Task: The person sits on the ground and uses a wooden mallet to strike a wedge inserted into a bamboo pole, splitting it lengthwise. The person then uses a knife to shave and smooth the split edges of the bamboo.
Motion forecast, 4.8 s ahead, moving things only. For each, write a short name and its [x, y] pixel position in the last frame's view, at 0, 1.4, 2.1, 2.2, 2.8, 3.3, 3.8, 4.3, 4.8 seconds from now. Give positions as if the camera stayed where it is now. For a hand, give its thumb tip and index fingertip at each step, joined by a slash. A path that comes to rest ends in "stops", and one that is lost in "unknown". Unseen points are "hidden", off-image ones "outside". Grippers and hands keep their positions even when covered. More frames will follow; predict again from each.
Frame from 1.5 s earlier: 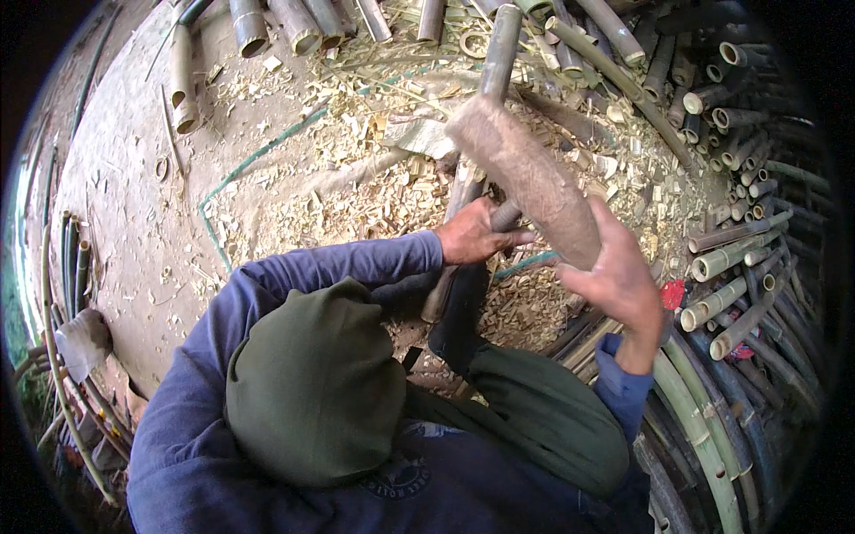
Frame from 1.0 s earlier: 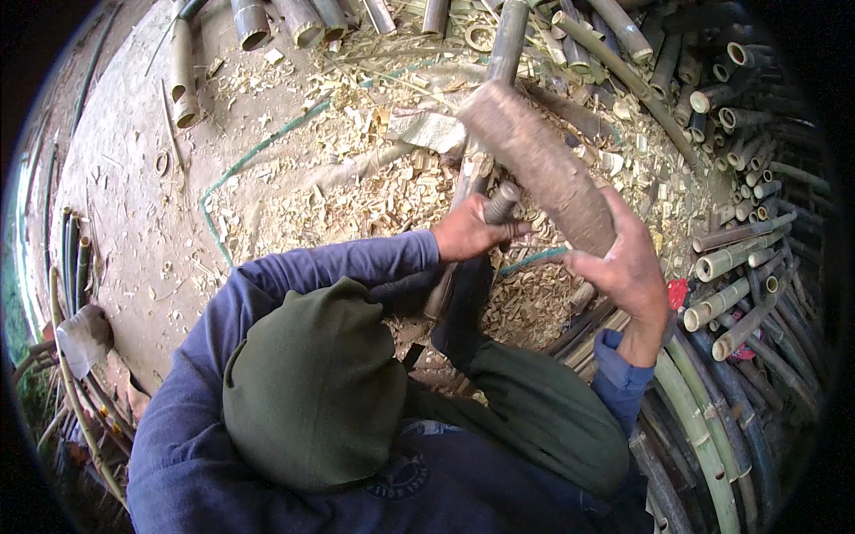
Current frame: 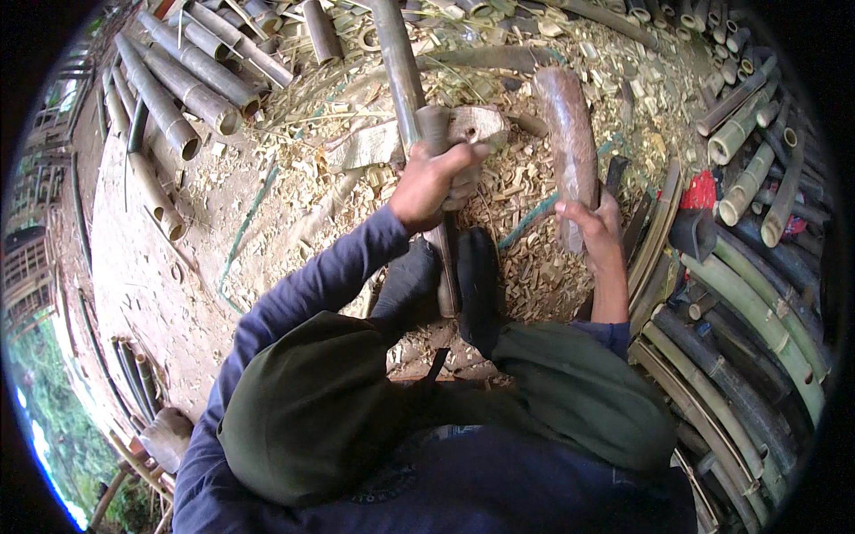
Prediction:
wooden club mallet: [572, 150] [555, 161] [544, 164] stops
metal chisel with round handle: [438, 187] [479, 204] [481, 188] [483, 190] [316, 174] [322, 187] [321, 187] [319, 186] [314, 189]
left hand: [481, 164]/[487, 164] [506, 205]/[512, 211] [506, 202]/[509, 195] [517, 192]/[501, 207] [345, 162]/[321, 175] [346, 193]/[319, 193] [348, 193]/[322, 191] [344, 194]/[316, 191] [345, 198]/[313, 195]
right hand: [564, 202]/[570, 184] [570, 227]/[574, 177] [442, 300]/[456, 288] [447, 301]/[459, 289] [440, 237]/[468, 240] [397, 92]/[428, 70] unknown

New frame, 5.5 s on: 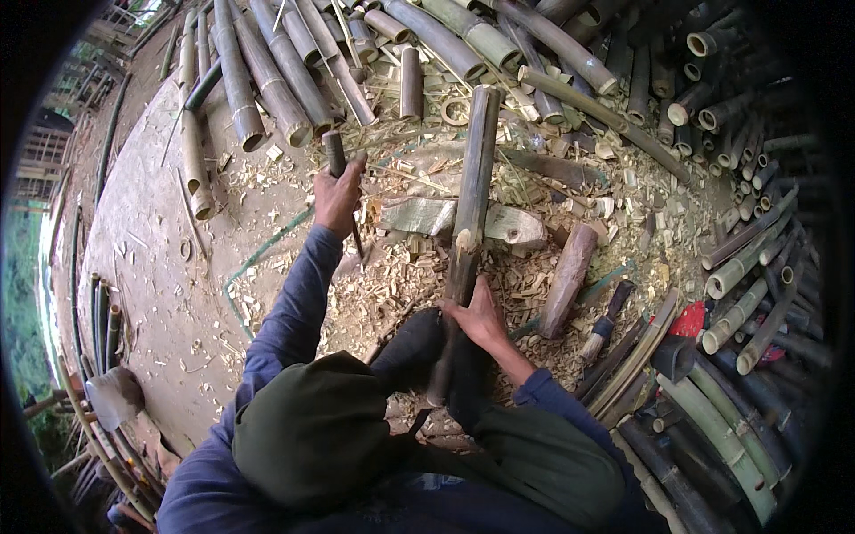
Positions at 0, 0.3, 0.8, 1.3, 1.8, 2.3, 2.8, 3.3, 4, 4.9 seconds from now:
wooden club mallet: [568, 280] [568, 280] [570, 268] [593, 263] [504, 74] [513, 101] [643, 180] [656, 243] [664, 267] [748, 201]
metal chisel with round handle: [346, 194] [376, 172] [406, 179] [426, 167] [481, 152] [479, 160] [425, 174] [464, 169] [534, 188] [531, 262]
left hand: [363, 153]/[359, 172] [358, 124]/[380, 138] [392, 133]/[411, 150] [442, 131]/[447, 149] [517, 137]/[510, 154] [516, 145]/[508, 166] [430, 137]/[427, 152] [493, 142]/[491, 153] [574, 198]/[566, 201] [549, 274]/[555, 273]
right hand: [442, 301]/[474, 280] [449, 302]/[454, 290] [546, 280]/[589, 277] [575, 287]/[591, 271] [556, 147]/[549, 90] [565, 167]/[563, 100] [630, 249]/[652, 193] [631, 299]/[644, 254] [640, 305]/[640, 283] [721, 235]/[721, 210]

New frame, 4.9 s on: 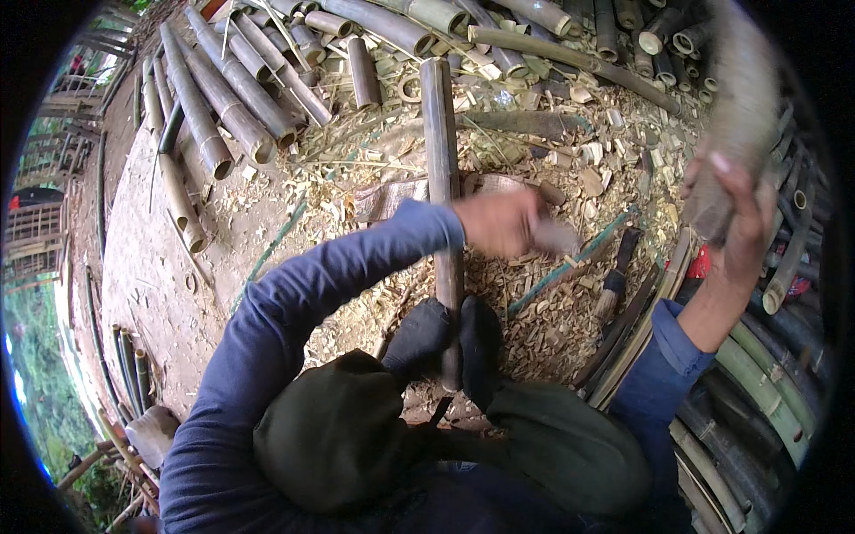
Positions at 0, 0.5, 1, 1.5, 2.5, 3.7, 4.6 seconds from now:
wooden club mallet: [739, 113] [675, 155] [696, 152] [647, 95] [639, 180] [392, 87] [581, 105]
metal chisel with round handle: [514, 227] [493, 171] [502, 175] [490, 177] [363, 174] [411, 159] [382, 168]
left hand: [536, 237]/[543, 234] [545, 163]/[525, 168] [550, 186]/[534, 180] [539, 184]/[520, 191] [330, 131]/[356, 135] [440, 127]/[443, 143] [379, 132]/[379, 149]
right hand: [715, 159]/[712, 131] [656, 198]/[652, 185] [679, 203]/[672, 193] [638, 172]/[648, 131] [619, 237]/[633, 208] [492, 110]/[454, 43] [579, 198]/[591, 143]

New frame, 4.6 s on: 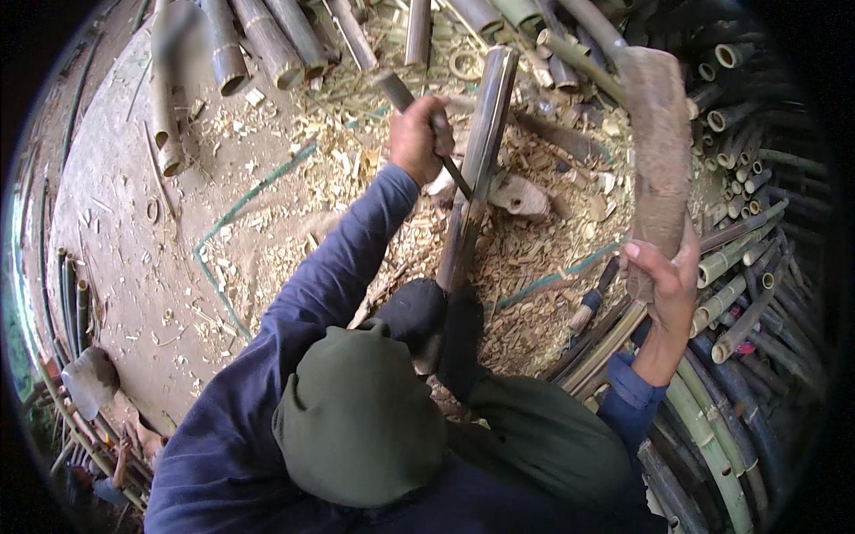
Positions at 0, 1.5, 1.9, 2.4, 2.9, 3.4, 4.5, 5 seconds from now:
wooden club mallet: [660, 167] [689, 106] [728, 125] [708, 132] [516, 61] [552, 62] [586, 160] [586, 160]
metal chisel with round handle: [429, 136] [434, 132] [463, 123] [419, 128] [488, 128] [490, 127] [433, 121] [454, 113]
left hand: [439, 99]/[435, 116] [444, 82]/[441, 102] [496, 88]/[490, 97] [424, 79]/[422, 90] [530, 100]/[514, 121] [522, 114]/[513, 133] [445, 81]/[435, 97] [481, 78]/[477, 88]
right hand: [637, 241]/[649, 195] [668, 202]/[676, 127] [701, 207]/[712, 141] [690, 212]/[701, 154] [586, 135]/[594, 84] [595, 162]/[598, 76] [518, 128]/[524, 119] [517, 99]/[500, 113]

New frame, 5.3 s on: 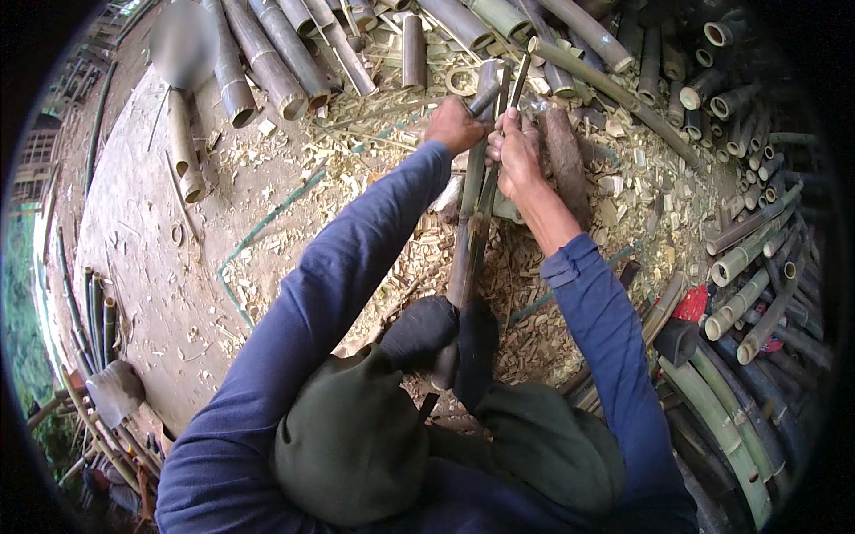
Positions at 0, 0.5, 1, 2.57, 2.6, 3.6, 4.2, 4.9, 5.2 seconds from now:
wooden club mallet: [566, 167] [566, 167] [578, 164] [523, 197] [507, 184] [664, 213] [656, 243] [735, 233] [625, 215]
metal chisel with round handle: [466, 123] [463, 116] [420, 196] [450, 223] [441, 219] [434, 224] [538, 230] [535, 245] [530, 240]
partly split bamboo pole: [474, 224] [461, 226] [490, 234] stops
left hand: [489, 126]/[464, 124] [493, 120]/[462, 108] [422, 141]/[447, 160] [485, 203]/[491, 205] [474, 200]/[480, 211] [456, 191]/[457, 215] [583, 240]/[578, 243] [565, 257]/[564, 246] [550, 260]/[563, 243]
right hand: [509, 109]/[497, 124] [534, 126]/[509, 142] [568, 189]/[595, 178] [549, 239]/[542, 172] [543, 245]/[533, 174] [636, 278]/[653, 217] [632, 290]/[635, 249] [698, 282]/[706, 242] [620, 271]/[638, 220]

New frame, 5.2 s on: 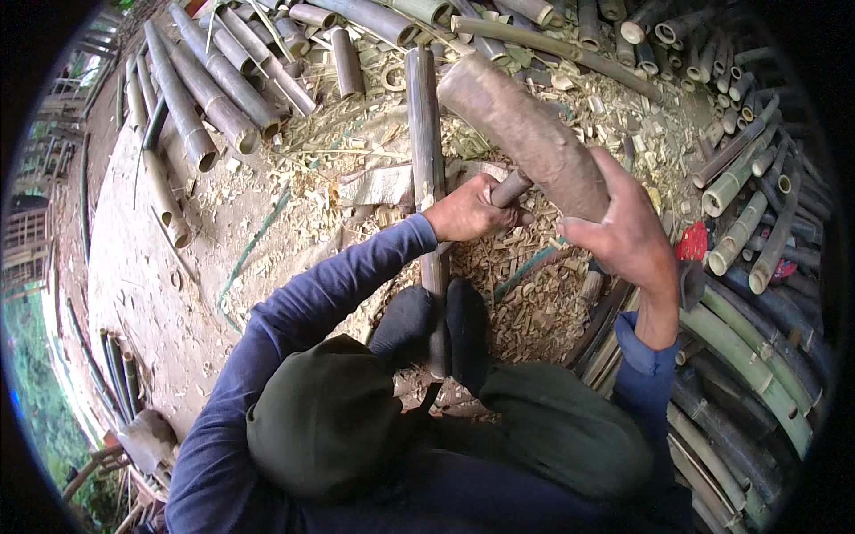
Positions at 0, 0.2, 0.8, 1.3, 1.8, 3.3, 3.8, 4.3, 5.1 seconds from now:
wooden club mallet: [532, 140] [702, 117] [631, 129] [637, 172] [618, 175] [627, 167] [614, 170] [605, 162] outside
metal chisel with round handle: [488, 206] [483, 201] [496, 180] [508, 249] [491, 257] [481, 246] [342, 128] [356, 120] [433, 92]
partly split bamboo pole: [429, 202] [429, 202] [429, 202] [429, 202] [429, 202] [421, 119] [417, 109] stops
left hand: [512, 220]/[523, 200] [515, 213]/[524, 199] [514, 176]/[501, 174] [549, 257]/[550, 264] [535, 265]/[525, 271] [504, 261]/[508, 253] [304, 88]/[334, 86] [337, 76]/[360, 80] [466, 65]/[465, 76]
right hand: [573, 209]/[582, 153] [657, 192]/[668, 134] [623, 176]/[619, 160] [622, 222]/[619, 210] [612, 222]/[612, 204] [613, 228]/[622, 195] [602, 228]/[609, 196] [597, 223]/[602, 189] [492, 51]/outside

